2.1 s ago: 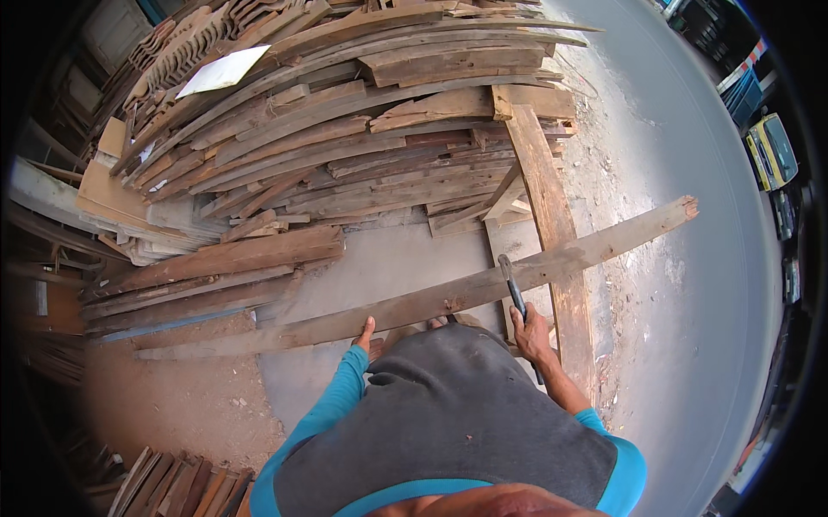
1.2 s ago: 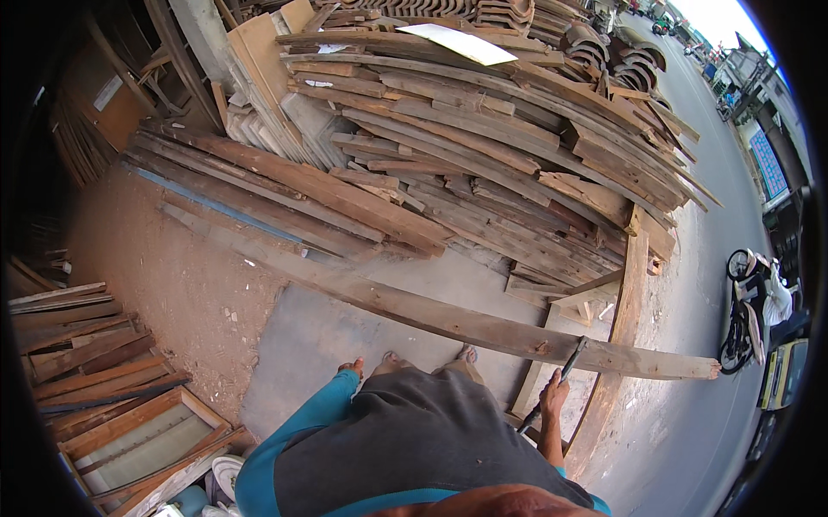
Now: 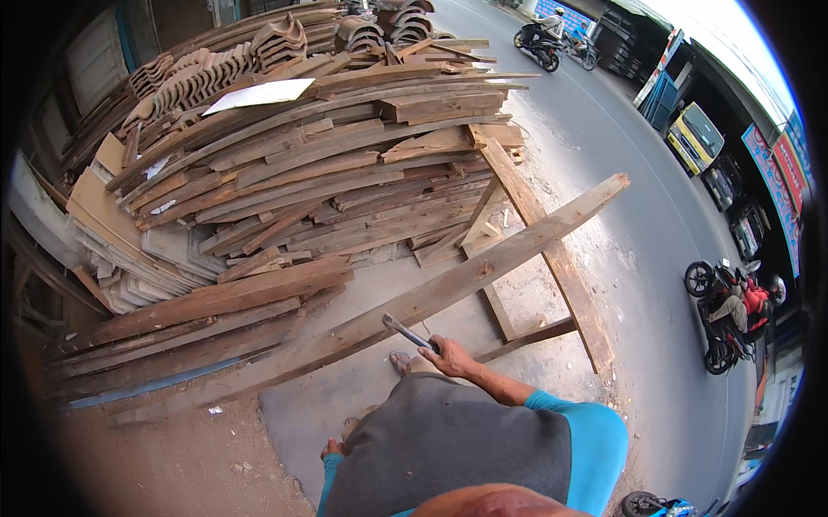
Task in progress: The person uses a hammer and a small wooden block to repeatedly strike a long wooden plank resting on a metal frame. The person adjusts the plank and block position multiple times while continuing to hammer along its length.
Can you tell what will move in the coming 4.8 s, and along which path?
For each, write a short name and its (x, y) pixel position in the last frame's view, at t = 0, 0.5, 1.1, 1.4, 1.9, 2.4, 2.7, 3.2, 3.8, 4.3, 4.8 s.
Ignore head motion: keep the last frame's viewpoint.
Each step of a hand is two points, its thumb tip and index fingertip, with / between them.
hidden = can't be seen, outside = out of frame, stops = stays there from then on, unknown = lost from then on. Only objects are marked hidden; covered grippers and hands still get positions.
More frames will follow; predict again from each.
claw hammer with dark metal handle: (417, 339) (411, 351) (394, 344) (387, 344) (370, 365) (350, 344) (340, 342) (395, 397) (497, 410) (573, 367) (602, 333)
left hand: (320, 434)/(331, 439) (283, 422)/(291, 427) (254, 412)/(258, 418) (239, 386)/(243, 389) (208, 407)/(211, 414) (194, 381)/(197, 387) (198, 339)/(200, 343) (252, 333)/(254, 332) (336, 295)/(335, 294) (468, 219)/(464, 218) (487, 211)/(483, 211)
right hand: (419, 350)/(431, 350) (408, 361)/(419, 371) (388, 349)/(397, 362) (379, 347)/(389, 361) (361, 359)/(367, 375) (341, 346)/(348, 359) (327, 347)/(335, 355) (383, 396)/(384, 403) (494, 401)/(489, 409) (571, 358)/(566, 367) (599, 330)/(597, 337)

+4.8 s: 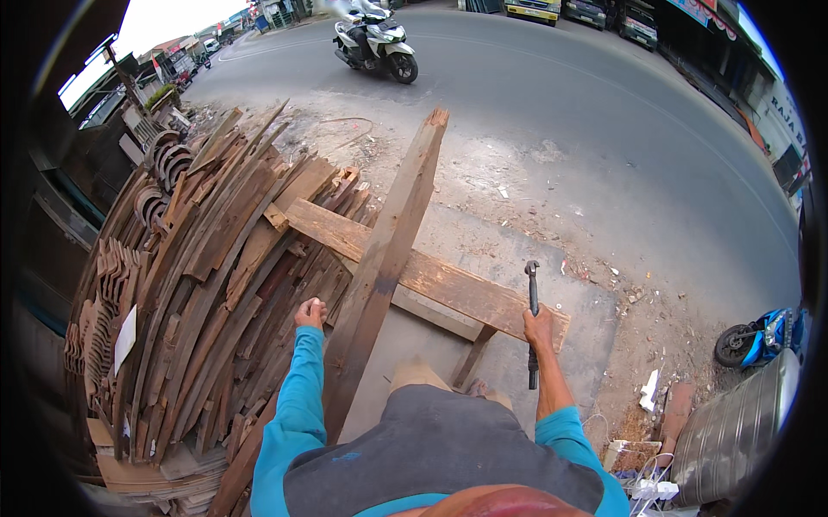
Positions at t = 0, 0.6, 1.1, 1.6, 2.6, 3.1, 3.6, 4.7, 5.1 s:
claw hammer with dark metal handle: (533, 310) (486, 294) (479, 304) (483, 303) (480, 300) (480, 300) (481, 298) (541, 355) (544, 348)
long weathered wooden plank: (362, 317) (362, 317) (382, 278) (393, 264) (386, 274) (383, 276) (386, 275) (404, 222) (404, 222)
left hand: (316, 299)/(316, 298) (365, 220)/(357, 217) (413, 218)/(392, 192) (414, 222)/(396, 196) (414, 219)/(397, 200) (411, 221)/(393, 199) (410, 219)/(393, 195) (483, 301)/(458, 302) (477, 301)/(451, 299)
right hand: (526, 311)/(531, 317) (480, 302)/(487, 309) (472, 311)/(481, 315) (469, 310)/(482, 319) (467, 311)/(481, 321) (467, 311)/(480, 321) (472, 312)/(482, 319) (532, 347)/(528, 358) (529, 342)/(524, 356)

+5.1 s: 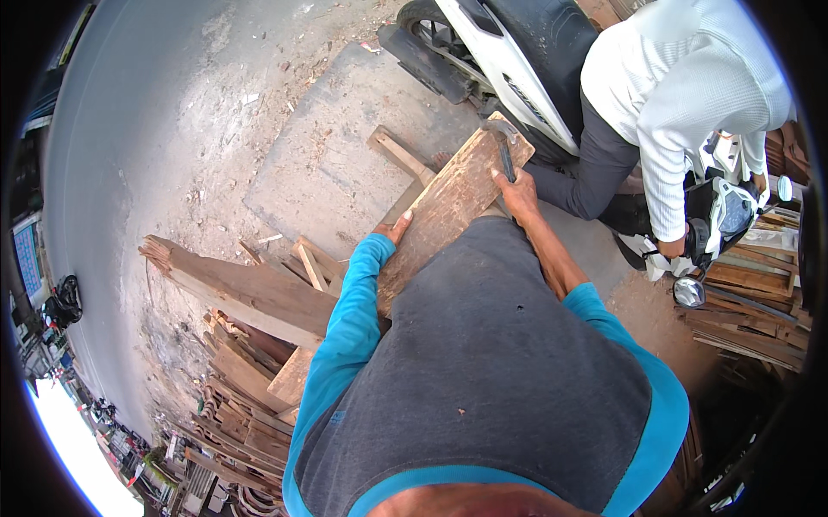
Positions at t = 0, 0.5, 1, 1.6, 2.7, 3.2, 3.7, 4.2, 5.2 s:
claw hammer with dark metal handle: (505, 155) (503, 151) (433, 171) (411, 232) (434, 214) (513, 292) (552, 378) (562, 349) (579, 376)
long weathered wooden plank: (298, 308) (298, 308) (298, 308) (468, 376) (526, 381) (492, 321) (492, 321) (573, 400) (571, 415)
left hand: (409, 214)/(388, 231) (381, 238)/(359, 225) (357, 343)/(330, 352) (440, 362)/(432, 391) (536, 385)/(533, 396) (574, 385)/(571, 392) (596, 384)/(593, 387) (593, 413)/(591, 415) (515, 502)/(513, 506)
right hand: (494, 173)/(502, 181) (499, 170)/(510, 171) (436, 192)/(455, 189) (428, 235)/(436, 222) (410, 236)/(427, 210) (519, 297)/(523, 288) (560, 379)/(559, 365) (567, 347)/(574, 336) (564, 387)/(568, 378)

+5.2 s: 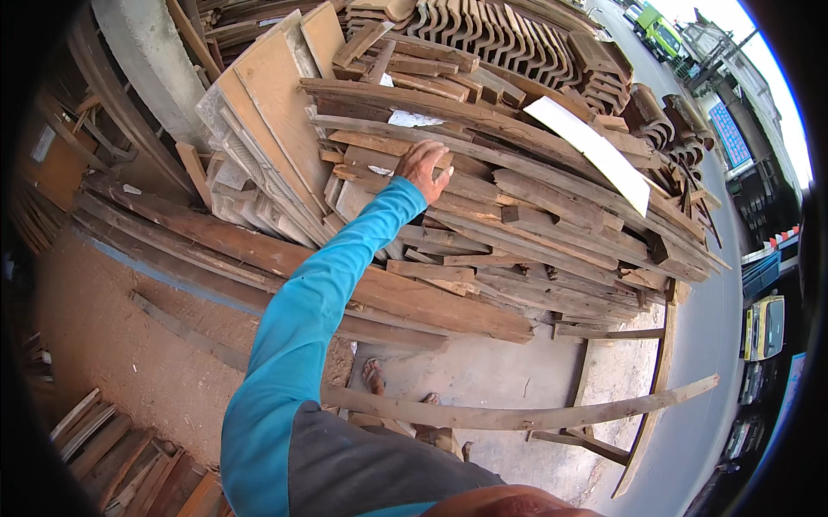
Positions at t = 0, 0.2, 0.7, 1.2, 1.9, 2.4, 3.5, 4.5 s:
claw hammer with dark metal handle: (466, 452) (463, 470) (421, 460) (429, 467) (470, 507) outside outside (652, 502)
small reddish wooden block: (430, 54) (430, 54) (446, 66) (478, 50) (511, 430) (596, 474) (630, 496) (651, 445)
left hand: (447, 170)/(442, 150) (459, 81)/(449, 67) (439, 63)/(443, 53) (433, 27)/(434, 21) (470, 414)/(473, 400) (565, 460)/(568, 451) (613, 499)/(609, 490) (629, 441)/(627, 436)
right hand: (455, 421)/(456, 432) (451, 429)/(452, 440) (448, 443)/(448, 453) (448, 443)/(449, 450) (468, 510)/(471, 501) outside/(562, 516) outside (662, 497)/(657, 494)

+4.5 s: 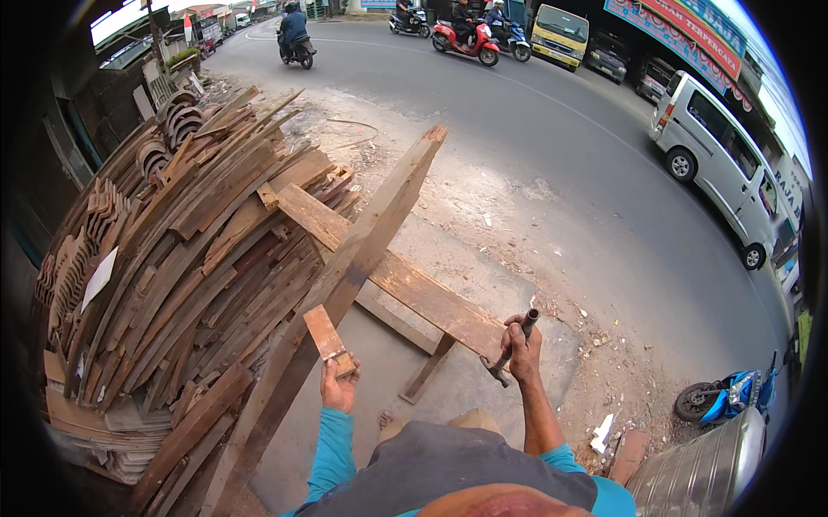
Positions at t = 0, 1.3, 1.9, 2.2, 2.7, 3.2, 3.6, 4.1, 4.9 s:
claw hammer with dark metal handle: (512, 346) (244, 332) (236, 305) (245, 294) (260, 276) (254, 279) (251, 316) (251, 335) (164, 420)
small reddish wooden block: (329, 340) (316, 339) (318, 337) (321, 345) (316, 329) (307, 339) (278, 400) (294, 416) (244, 437)
left hand: (328, 361)/(337, 351) (307, 350)/(329, 337) (312, 349)/(330, 338) (309, 356)/(330, 343) (313, 349)/(334, 338) (298, 357)/(318, 335) (294, 399)/(295, 404) (311, 412)/(307, 429) (254, 441)/(258, 451)
right hand: (515, 323)/(509, 324) (199, 317)/(215, 317) (204, 282)/(214, 286) (200, 318)/(214, 314) (234, 237)/(241, 243) (238, 230)/(247, 243) (237, 322)/(249, 320) (225, 323)/(241, 324) (141, 414)/(154, 416)

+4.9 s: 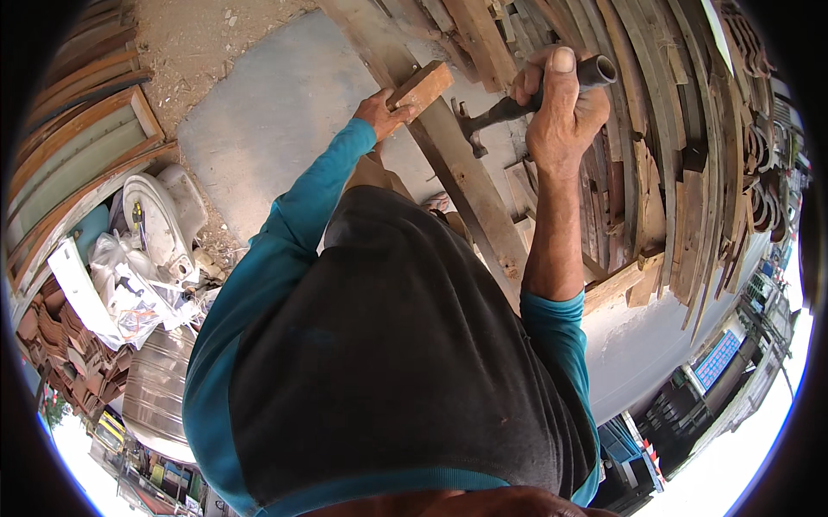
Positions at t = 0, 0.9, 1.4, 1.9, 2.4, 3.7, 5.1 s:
claw hammer with dark metal handle: (517, 103) (411, 29) (386, 13) (399, 20) (537, 131) (439, 164) outside
small reddish wooden block: (418, 90) (427, 92) (425, 98) (420, 88) (405, 114) (315, 133) outside
left hand: (409, 111)/(391, 99) (410, 117)/(403, 100) (404, 120)/(394, 106) (398, 109)/(390, 93) (393, 141)/(382, 125) (321, 151)/(319, 152) (311, 3)/outside
right hand: (556, 51)/(531, 62) outside outside outside (584, 129)/(576, 147) (421, 136)/(432, 155) outside

